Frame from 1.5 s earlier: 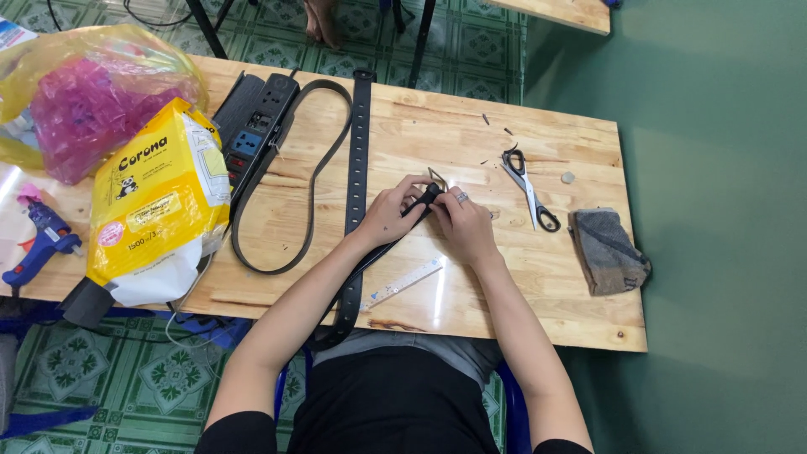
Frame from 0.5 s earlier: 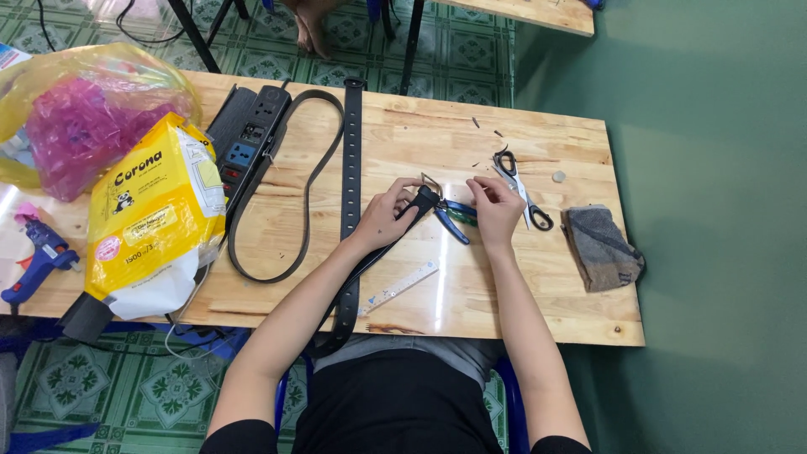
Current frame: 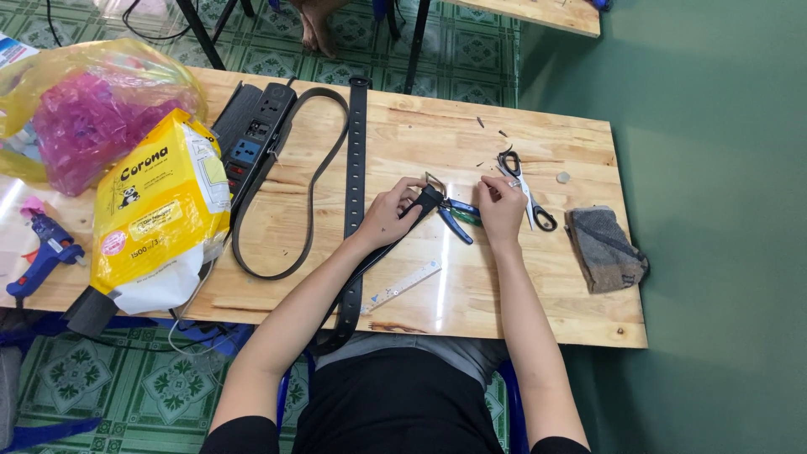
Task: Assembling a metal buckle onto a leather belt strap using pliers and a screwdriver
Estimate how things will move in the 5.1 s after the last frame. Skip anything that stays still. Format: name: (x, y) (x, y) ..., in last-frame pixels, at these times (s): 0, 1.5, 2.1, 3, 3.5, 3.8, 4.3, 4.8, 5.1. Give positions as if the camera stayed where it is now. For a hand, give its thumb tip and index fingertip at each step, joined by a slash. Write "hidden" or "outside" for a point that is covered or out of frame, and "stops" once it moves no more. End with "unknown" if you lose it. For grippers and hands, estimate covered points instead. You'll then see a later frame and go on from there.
left hand: (417, 209)/(425, 186) (414, 185)/(413, 193) (418, 196)/(422, 202) (422, 204)/(424, 207) (420, 205)/(424, 207) (420, 205)/(424, 207) (420, 202)/(424, 206) stops
right hand: (481, 185)/(482, 178) (430, 211)/(432, 180) (429, 202)/(430, 198) (430, 208)/(432, 210) (428, 207)/(434, 208) (428, 207)/(434, 208) (427, 207)/(431, 207) (422, 201)/(425, 201) (426, 202)/(426, 202)

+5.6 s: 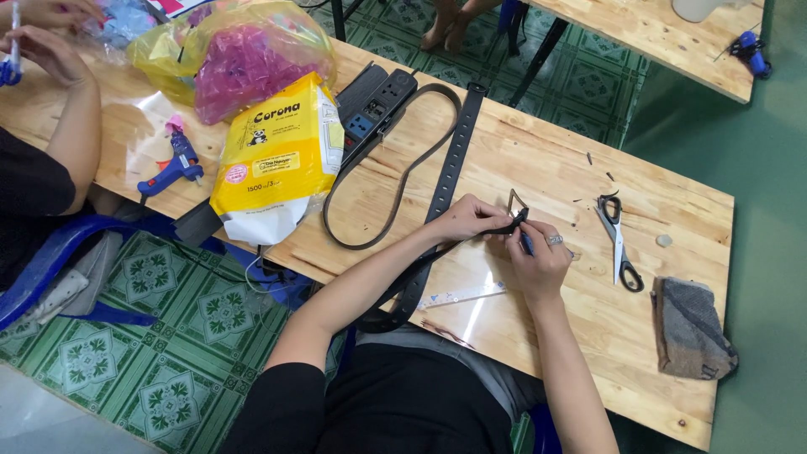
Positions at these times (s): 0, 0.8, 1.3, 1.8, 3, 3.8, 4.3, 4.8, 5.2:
metal belt buckle with black tab: (518, 208) (527, 209) (523, 210) (523, 208) (519, 204) (524, 207) (539, 208) (543, 212) (537, 214)
left hand: (511, 222)/(515, 223) (510, 226)/(515, 223) (508, 223)/(515, 221) (508, 223)/(513, 223) (497, 205)/(505, 208) (501, 205)/(512, 209) (505, 206)/(510, 219) (500, 207)/(505, 210) (501, 218)/(499, 189)
right hand: (520, 227)/(521, 225) (523, 226)/(521, 223) (519, 227)/(523, 228) (518, 225)/(522, 229) (566, 223)/(567, 219) (526, 223)/(535, 209) (545, 220)/(552, 211) (553, 219)/(557, 211) (545, 218)/(551, 212)

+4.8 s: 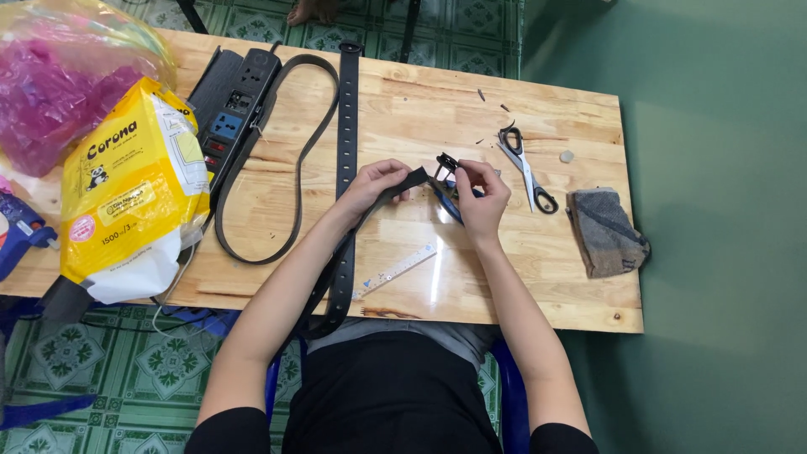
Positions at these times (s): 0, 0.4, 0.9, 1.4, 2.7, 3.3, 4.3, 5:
metal belt buckle with black tab: (446, 165) (441, 170) (438, 175) (435, 178) (425, 184) stops
left hand: (406, 172)/(412, 173) (409, 183)/(400, 154) (419, 190)/(413, 154) (403, 168)/(405, 156) (380, 158)/(381, 149) (394, 158)/(400, 159) (416, 184)/(416, 176) (414, 186)/(414, 167)
right hand: (458, 170)/(460, 160) (450, 171)/(454, 164) (449, 173)/(450, 167) (446, 175)/(446, 170) (430, 185)/(432, 182) (425, 188)/(430, 182) stops

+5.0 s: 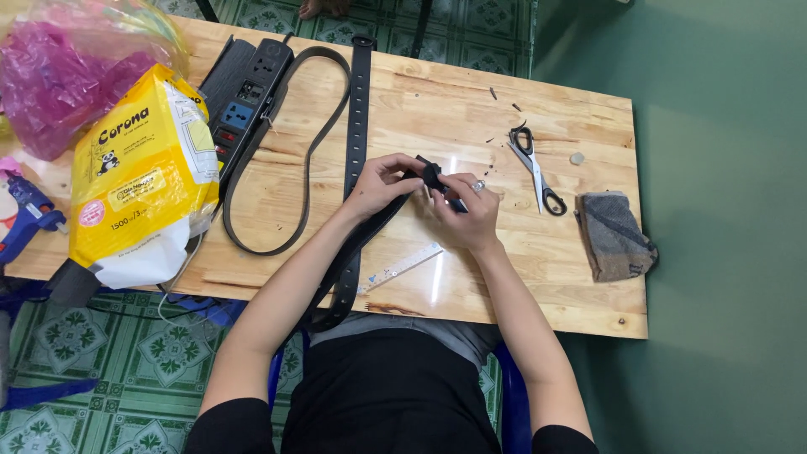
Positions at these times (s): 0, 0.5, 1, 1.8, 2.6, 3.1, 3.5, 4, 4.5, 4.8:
metal belt buckle with black tab: (432, 175) (429, 178) (432, 176) (447, 169) (453, 173) (448, 174) (450, 170) (444, 180) (448, 172) (439, 170)
left hand: (424, 182)/(425, 163) (430, 191)/(427, 165) (430, 188)/(427, 164) (429, 193)/(431, 184) (426, 188)/(432, 181) (425, 195)/(428, 172) (425, 189)/(426, 176) (426, 188)/(430, 180) stops
right hand: (434, 188)/(439, 177) (432, 193)/(435, 176) (433, 189)/(434, 182) (422, 199)/(423, 183) (435, 200)/(424, 180) (435, 202)/(423, 182) (438, 199)/(429, 177) (452, 193)/(452, 162) (460, 188)/(462, 159) (449, 192)/(446, 166)

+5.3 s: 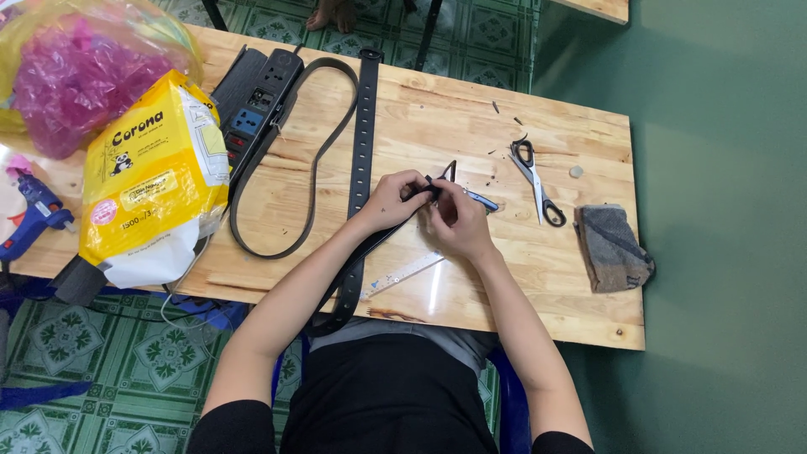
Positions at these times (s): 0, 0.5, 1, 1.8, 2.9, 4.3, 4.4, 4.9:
black leather belt strap with holes: (353, 265) (353, 265) (353, 265) (353, 264) (372, 201) (364, 227) (359, 228) (367, 215)
metal belt buckle with black tab: (445, 177) (442, 177) (437, 191) (437, 191) (446, 97) (470, 136) (467, 129) (460, 111)
left hand: (429, 196)/(430, 192) (428, 192)/(431, 188) (429, 190)/(431, 190) (430, 195)/(431, 188) (420, 95)/(418, 98) (418, 153)/(419, 124) (417, 148)/(419, 120) (416, 138)/(419, 117)
right hand: (432, 209)/(431, 183) (434, 201)/(433, 181) (430, 202)/(438, 182) (436, 200)/(445, 181) (428, 97)/(435, 102) (455, 137)/(470, 137) (454, 134)/(471, 130) (453, 119)/(458, 111)

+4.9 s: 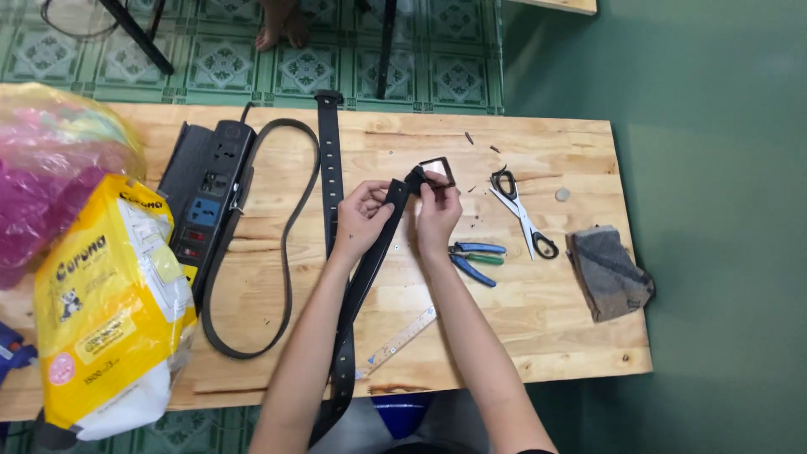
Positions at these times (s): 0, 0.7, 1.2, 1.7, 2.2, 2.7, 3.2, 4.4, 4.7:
metal belt buckle with black tab: (432, 174) (421, 168) (431, 169) (419, 170) (419, 174) (413, 185) (413, 186) (435, 184) (437, 174)
left hand: (390, 206)/(390, 185) (399, 204)/(390, 176) (409, 210)/(398, 181) (405, 210)/(398, 183) (405, 205)/(397, 173) (406, 208)/(394, 167) (406, 209)/(394, 183) (407, 204)/(394, 172) (419, 213)/(400, 164)
right hand: (427, 183)/(431, 174) (431, 171)/(422, 163) (439, 173)/(434, 163) (419, 189)/(423, 166) (417, 184)/(423, 163) (416, 179)/(432, 158) (414, 181)/(431, 164) (435, 176)/(447, 185) (428, 170)/(434, 182)

